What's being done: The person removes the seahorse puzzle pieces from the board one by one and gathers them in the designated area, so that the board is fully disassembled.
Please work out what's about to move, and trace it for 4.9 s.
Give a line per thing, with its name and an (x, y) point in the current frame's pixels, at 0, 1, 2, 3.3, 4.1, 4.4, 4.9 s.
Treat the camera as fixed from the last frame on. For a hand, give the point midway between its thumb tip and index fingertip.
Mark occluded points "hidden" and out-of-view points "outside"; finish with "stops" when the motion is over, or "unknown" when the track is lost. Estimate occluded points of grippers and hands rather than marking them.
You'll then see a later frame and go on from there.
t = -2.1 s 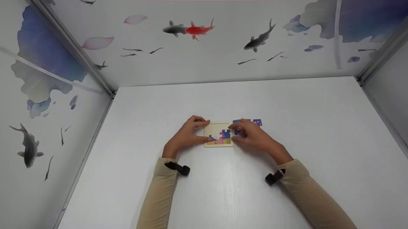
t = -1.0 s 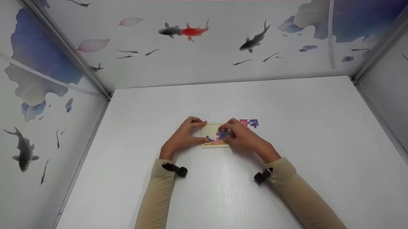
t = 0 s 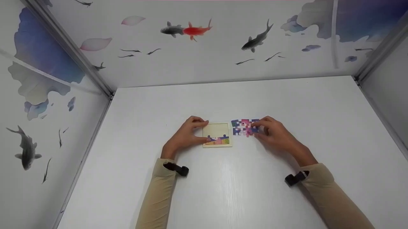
blue and orange corner puzzle piece: (210, 142) (210, 142) (210, 142) (210, 141) (210, 140) (211, 140) (219, 138)
right hand: (255, 131) (260, 130) (224, 139) (211, 141) (209, 142) (209, 140) (219, 139)

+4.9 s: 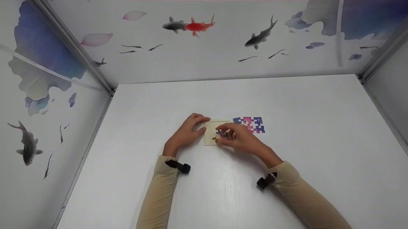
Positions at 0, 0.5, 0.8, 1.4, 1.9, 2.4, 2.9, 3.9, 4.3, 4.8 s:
blue and orange corner puzzle piece: (221, 135) (239, 138) (240, 139) hidden hidden hidden hidden hidden (240, 139) (240, 139)
pink edge puzzle piece: (219, 139) (219, 139) (219, 139) (219, 139) (218, 138) (218, 139) (217, 138) (238, 136) (250, 138) (250, 137)
right hand: (220, 137) (239, 140) (240, 140) (236, 138) (220, 139) (218, 139) (218, 138) (238, 139) (252, 139) (252, 140)

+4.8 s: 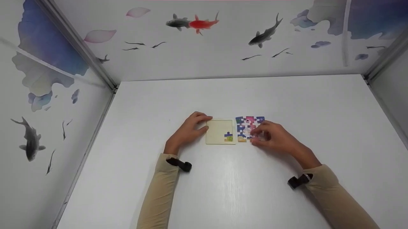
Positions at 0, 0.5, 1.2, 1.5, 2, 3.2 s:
green and blue corner puzzle piece: (229, 137) (229, 137) (229, 137) (228, 137) (229, 137) (251, 137)
right hand: (254, 139) (252, 141) (233, 139) (226, 139) (226, 139) (246, 138)

